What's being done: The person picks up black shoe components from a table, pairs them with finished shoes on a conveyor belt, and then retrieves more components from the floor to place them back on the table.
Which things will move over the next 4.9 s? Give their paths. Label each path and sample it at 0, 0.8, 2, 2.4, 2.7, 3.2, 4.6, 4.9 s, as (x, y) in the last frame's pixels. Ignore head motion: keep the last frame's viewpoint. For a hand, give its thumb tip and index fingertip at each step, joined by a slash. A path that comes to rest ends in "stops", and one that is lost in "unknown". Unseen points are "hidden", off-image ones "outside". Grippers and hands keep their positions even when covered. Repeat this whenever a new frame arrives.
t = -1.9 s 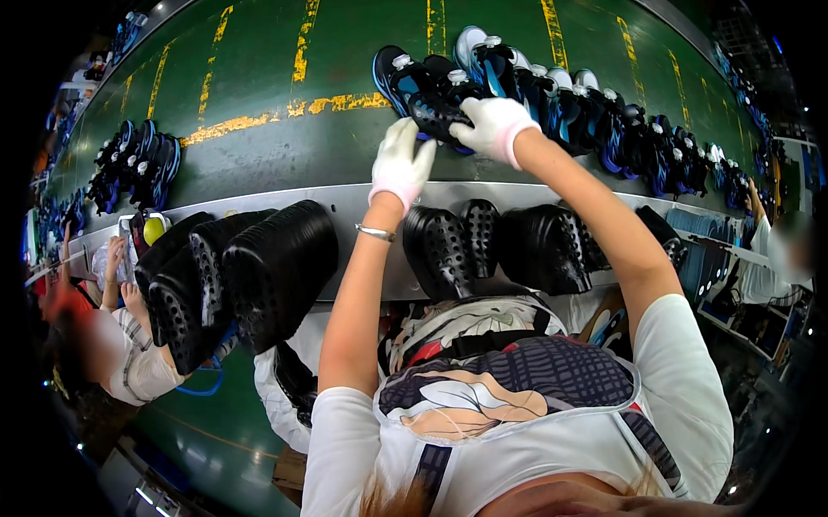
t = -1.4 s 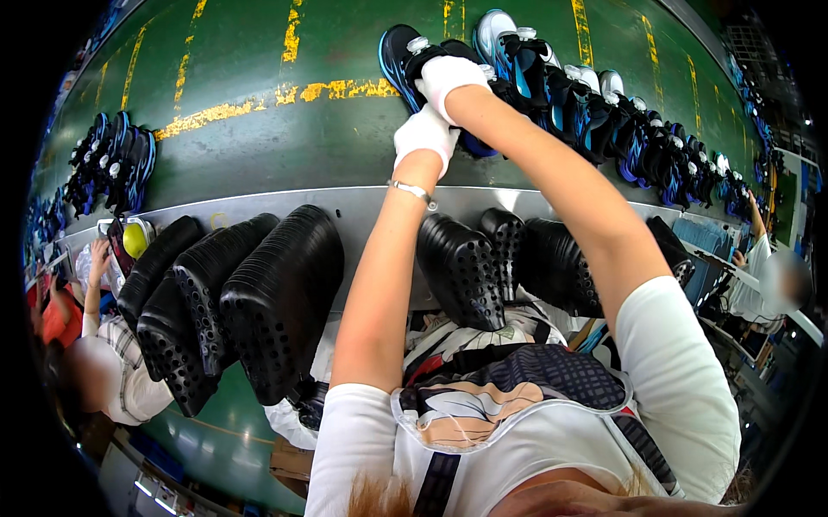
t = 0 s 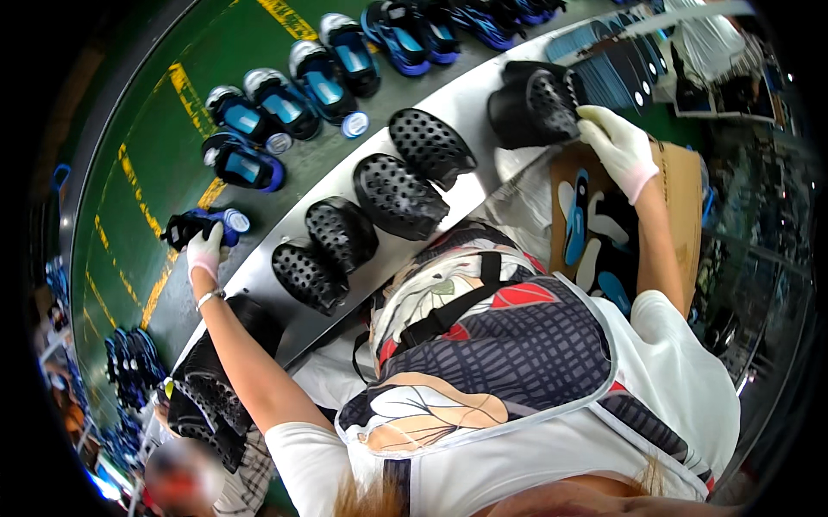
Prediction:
black perforated shoe insert: (551, 103) hidden (572, 83) (564, 111) stops
black and blue sneaker: (198, 230) (211, 200) (210, 207) (200, 213) stops
left hand: (219, 222)/(220, 233) (252, 217)/(237, 214) (237, 223)/(221, 216) (236, 245)/(226, 242) (248, 278)/(239, 273) (290, 288)/(278, 278) stops
right hand: (584, 126)/(581, 113) (235, 213)/(228, 206) (604, 106)/(594, 81) (592, 145)/(581, 103) (584, 126)/(577, 95) (348, 293)/(332, 273) (453, 218)/(428, 181) (409, 251)/(375, 217)

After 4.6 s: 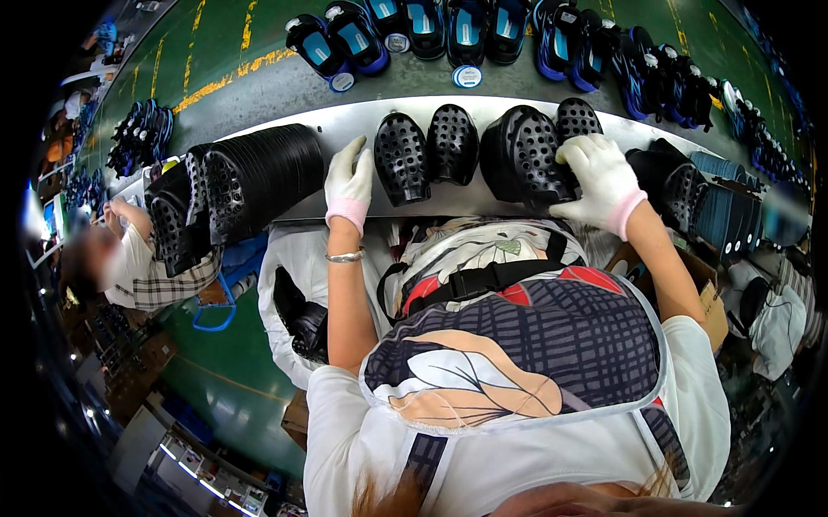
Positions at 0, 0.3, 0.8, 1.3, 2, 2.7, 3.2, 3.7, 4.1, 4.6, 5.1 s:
black perforated shoe insert: (402, 158) (402, 158) (400, 159) (333, 105) hidden hidden hidden hidden hidden hidden hidden
black perforated shoe insert: (453, 143) (453, 143) (453, 143) (453, 143) (453, 143) (453, 143) (453, 143) (453, 143) (453, 143) (434, 138) (344, 113)
black and blue sneaker: (317, 48) (317, 48) (317, 48) (317, 48) (308, 47) (302, 50) (287, 51) (266, 66) stops
black and blue sneaker: (357, 37) (357, 37) (357, 37) (357, 37) (357, 37) (357, 37) (357, 37) (343, 31) (314, 58) stops
silver-toed black and blue sneaker: (387, 17) (387, 17) (387, 17) (387, 17) (387, 17) (369, 9) (355, 4) (391, 29) (379, 28) (362, 26) (362, 26)
left hand: (366, 153)/(361, 141) (367, 152)/(364, 142) (358, 151)/(356, 139) (298, 76)/(321, 64) (336, 68)/(330, 67) (333, 68)/(335, 75) (343, 53)/(334, 52) (388, 57)/(375, 49) (352, 123)/(346, 110) (341, 144)/(337, 133) (312, 98)/(352, 82)
right hand: (558, 203)/(564, 159) (514, 197)/(510, 149) (431, 205)/(428, 174) (345, 126)/(357, 96) (312, 50)/(316, 46) (298, 49)/(298, 46) (370, 39)/(376, 33) (410, 37)/(419, 32) (436, 174)/(440, 152) (441, 182)/(441, 164) (366, 142)/(372, 109)

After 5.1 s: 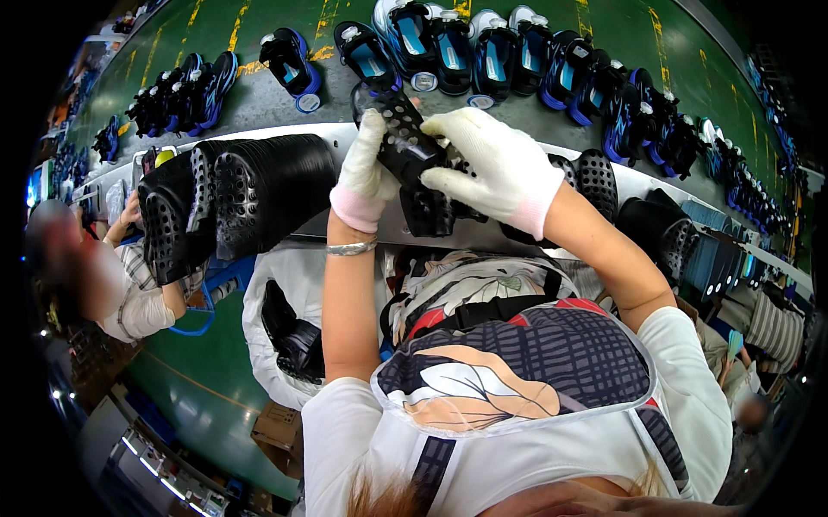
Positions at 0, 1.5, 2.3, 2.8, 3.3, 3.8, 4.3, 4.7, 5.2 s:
black perforated shoe insert: (399, 134) (364, 53) hidden hidden hidden hidden hidden hidden hidden
black perforated shoe insert: (428, 209) (428, 209) (431, 189) (430, 183) (407, 178) (393, 95) (362, 31) hidden hidden
black and blue sneaker: (366, 57) (366, 49) (323, 66) stops
silver-toed black and blue sneaker: (406, 37) (406, 37) (406, 37) (406, 37) (406, 37) (406, 37) (360, 34) (353, 42) (346, 34)
left hand: (370, 111)/(408, 102) (399, 84)/(386, 86) (379, 160)/(370, 146) (398, 177)/(397, 164) (363, 123)/(415, 116) (355, 64)/(376, 71) (393, 67)/(389, 63) (391, 72)/(388, 77) (387, 63)/(372, 64)
right hand: (432, 174)/(439, 139) (358, 61)/(373, 55) (449, 241)/(447, 212) (446, 230)/(450, 195) (455, 226)/(445, 168) (406, 109)/(433, 104) (381, 35)/(397, 32) (374, 53)/(371, 47) (368, 37)/(364, 30)

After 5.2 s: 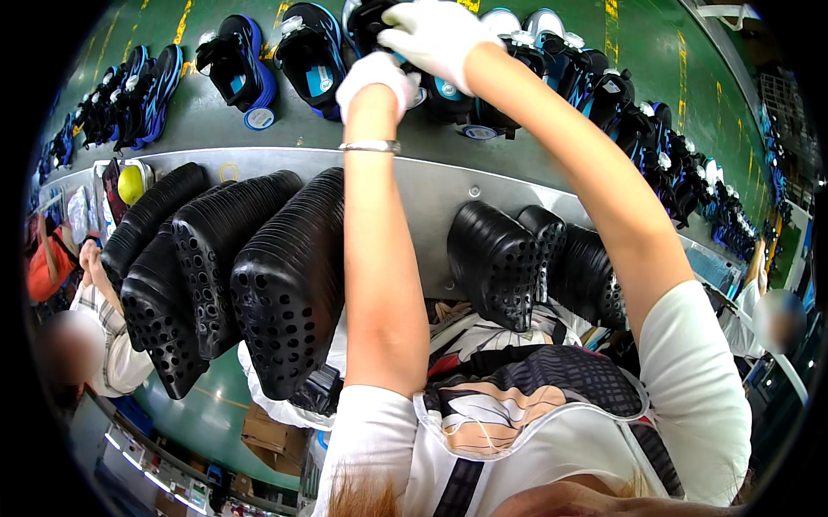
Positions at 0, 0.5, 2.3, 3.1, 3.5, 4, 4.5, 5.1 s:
black perforated shoe insert: (546, 251) (546, 251) (523, 296) (437, 88) (405, 46) hidden hidden hidden
black perforated shoe insert: (512, 282) (512, 282) (512, 282) (512, 282) (512, 282) (512, 282) (512, 282) (501, 270)
silver-toed black and blue sneaker: (369, 26) (336, 21) (319, 61) stops
silver-toed black and blue sneaker: (475, 82) (475, 82) (475, 82) (398, 41) (386, 38) (373, 40) (389, 63) (351, 54)
left hand: (420, 74)/(395, 68) (386, 49)/(358, 43) (488, 263)/(526, 233) (433, 118)/(418, 95) (439, 93)/(426, 88) (433, 97)/(419, 92) (412, 84)/(401, 72) (421, 193)/(410, 172)
right hand: (411, 43)/(404, 31) (491, 124)/(501, 113) (549, 326)/(554, 297) (459, 104)/(485, 103) (414, 56)/(434, 55) (386, 40)/(380, 38) (452, 119)/(458, 112) (511, 322)/(525, 291)

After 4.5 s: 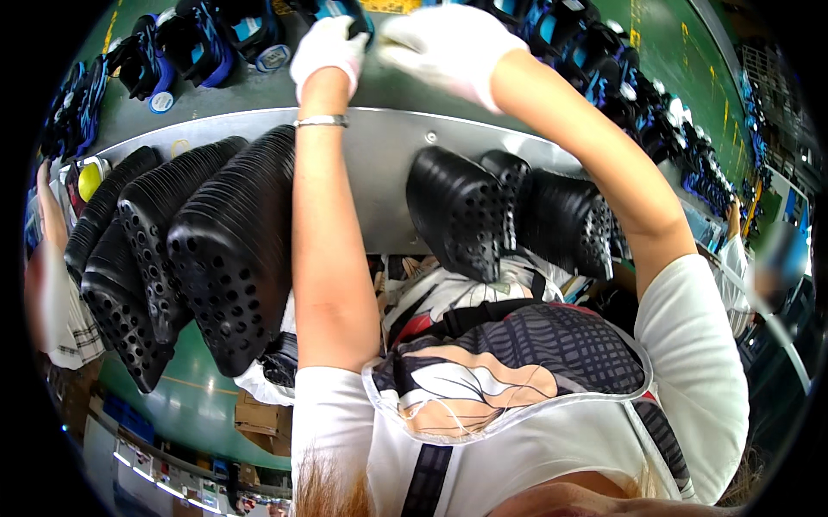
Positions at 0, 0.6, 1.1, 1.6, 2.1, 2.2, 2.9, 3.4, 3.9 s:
black perforated shoe insert: (474, 229) (460, 216) (471, 232) (469, 157) (478, 35) (466, 24) hidden hidden hidden
silver-toed black and blue sneaker: (333, 16) (291, 7) stops
silver-toed black and blue sneaker: (515, 12) (515, 12) (515, 12) (515, 12) (515, 12) (515, 12) hidden hidden outside
black and blue sneaker: (561, 40) (561, 40) (561, 40) (561, 40) (561, 40) hidden hidden hidden (489, 18)
left hand: (357, 33)/(346, 23) (367, 138)/(354, 119) (407, 179)/(447, 160) (418, 103)/(448, 96) (427, 28)/(424, 11) (418, 29)/(414, 17) (447, 42)/(430, 38) (449, 38)/(428, 35) (453, 15)/outside
right hand: (392, 57)/(401, 52) (475, 269)/(486, 235) (517, 295)/(529, 257) (494, 220)/(497, 176) (494, 62)/(516, 66) (490, 44)/(510, 49) (412, 6)/(429, 9) outside (502, 55)/(514, 55)

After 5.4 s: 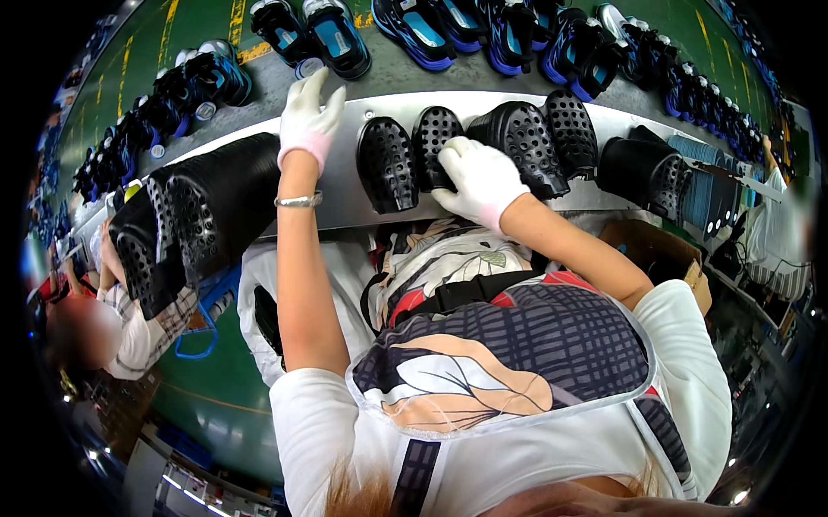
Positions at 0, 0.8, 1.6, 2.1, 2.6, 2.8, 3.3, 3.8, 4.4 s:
black perforated shoe insert: (437, 142) (338, 95) (322, 37) hidden hidden hidden hidden hidden hidden
black perforated shoe insert: (388, 164) (388, 164) (388, 164) (388, 164) (388, 164) (388, 164) (379, 162) (355, 130) (380, 40)
silver-toed black and blue sneaker: (338, 37) (338, 37) (319, 30) (318, 38) (323, 57) (282, 49) stops
black and blue sneaker: (415, 34) (415, 34) (415, 34) (415, 34) (415, 34) (415, 34) (415, 34) (415, 34) (352, 34)
left hand: (340, 90)/(323, 70) (319, 93)/(330, 81) (358, 61)/(357, 60) (355, 72)/(353, 71) (335, 63)/(322, 52) (327, 83)/(314, 68) (328, 133)/(321, 125) (302, 90)/(339, 76) (390, 79)/(376, 58)
right hand: (442, 190)/(451, 166) (361, 128)/(385, 102) (322, 38)/(344, 33) (327, 40)/(320, 36) (375, 101)/(383, 97) (417, 194)/(414, 170) (408, 209)/(410, 183) (376, 160)/(385, 117) (405, 42)/(423, 37)

